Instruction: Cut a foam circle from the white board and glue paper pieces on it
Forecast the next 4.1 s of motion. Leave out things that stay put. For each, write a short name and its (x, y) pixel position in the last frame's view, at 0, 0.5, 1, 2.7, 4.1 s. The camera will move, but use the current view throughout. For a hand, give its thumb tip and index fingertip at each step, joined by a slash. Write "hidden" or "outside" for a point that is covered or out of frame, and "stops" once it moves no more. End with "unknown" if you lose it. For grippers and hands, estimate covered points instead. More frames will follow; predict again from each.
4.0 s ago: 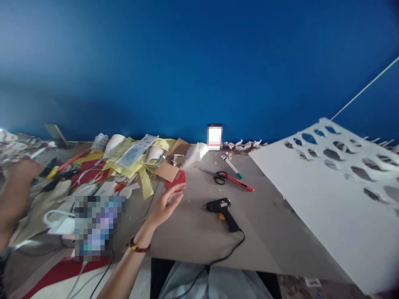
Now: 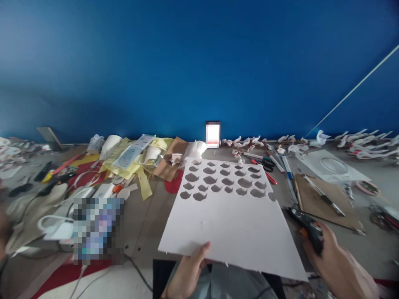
white foam board with cutouts: (228, 212) (237, 214) (224, 197) stops
black hot glue gun: (309, 227) (312, 230) (308, 227) (297, 227) (297, 227)
left hand: (206, 243)/(213, 233) (214, 260)/(219, 249) (216, 232)/(221, 238) (174, 282)/(186, 271) (241, 252)/(245, 225)
right hand: (302, 233)/(313, 224) (302, 236)/(308, 221) (300, 231)/(310, 223) (239, 149)/(241, 152) (235, 151)/(239, 155)

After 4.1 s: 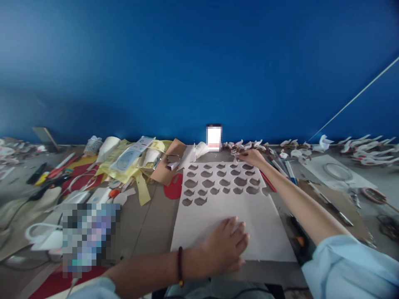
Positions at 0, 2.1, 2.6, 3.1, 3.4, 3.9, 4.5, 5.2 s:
pen with black grip: (330, 204) (330, 204) (330, 204) (330, 204) (330, 204) (335, 201) (260, 283) (244, 228)
left hand: (245, 265)/(248, 235) (246, 262)/(248, 237) (246, 258)/(248, 233) (245, 248)/(246, 224) (244, 246)/(247, 224) (245, 248)/(246, 224) (252, 291)/(239, 262) (181, 268)/(184, 275)
right hand: (237, 155)/(241, 160) (247, 149)/(248, 147) (246, 152)/(245, 147) (282, 174)/(280, 169) (336, 216)/(338, 209) (333, 206)/(332, 210) (248, 268)/(249, 274) unknown

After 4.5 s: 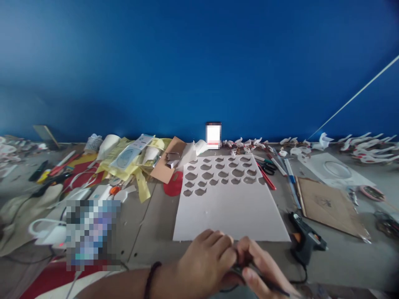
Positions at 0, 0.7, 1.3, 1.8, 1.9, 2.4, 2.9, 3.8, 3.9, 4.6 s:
pen with black grip: (252, 277) (240, 224) (233, 200) (227, 195) (226, 195) (226, 196) stops
small dark pen cap: hidden (177, 261) (221, 210) stops
left hand: (247, 284)/(235, 257) (179, 262)/(181, 270) (219, 214)/(217, 202) (219, 214)/(216, 206) (218, 215)/(216, 205) (218, 215)/(216, 208) (218, 215)/(217, 207) stops

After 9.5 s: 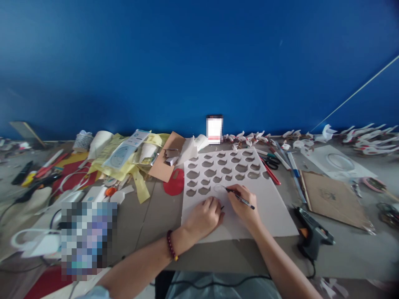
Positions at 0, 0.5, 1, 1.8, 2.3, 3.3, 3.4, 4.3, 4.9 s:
pen with black grip: (241, 199) (240, 194) (239, 192) (239, 194) (237, 193) (233, 193) (233, 193) (230, 193) (230, 193)
right hand: (232, 193)/(227, 191) (233, 186)/(230, 180) (234, 185)/(232, 177) (231, 185)/(229, 180) (232, 186)/(229, 179) (228, 187)/(222, 183) (228, 187)/(222, 183) (229, 195)/(220, 184) (230, 197)/(220, 184)

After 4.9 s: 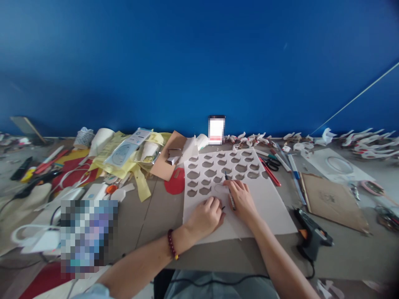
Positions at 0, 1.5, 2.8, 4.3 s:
pen with black grip: (231, 194) (246, 189) (246, 191) (249, 192)
right hand: (231, 197)/(221, 184) (234, 186)/(234, 187) (235, 189)/(234, 190) (238, 189)/(237, 191)

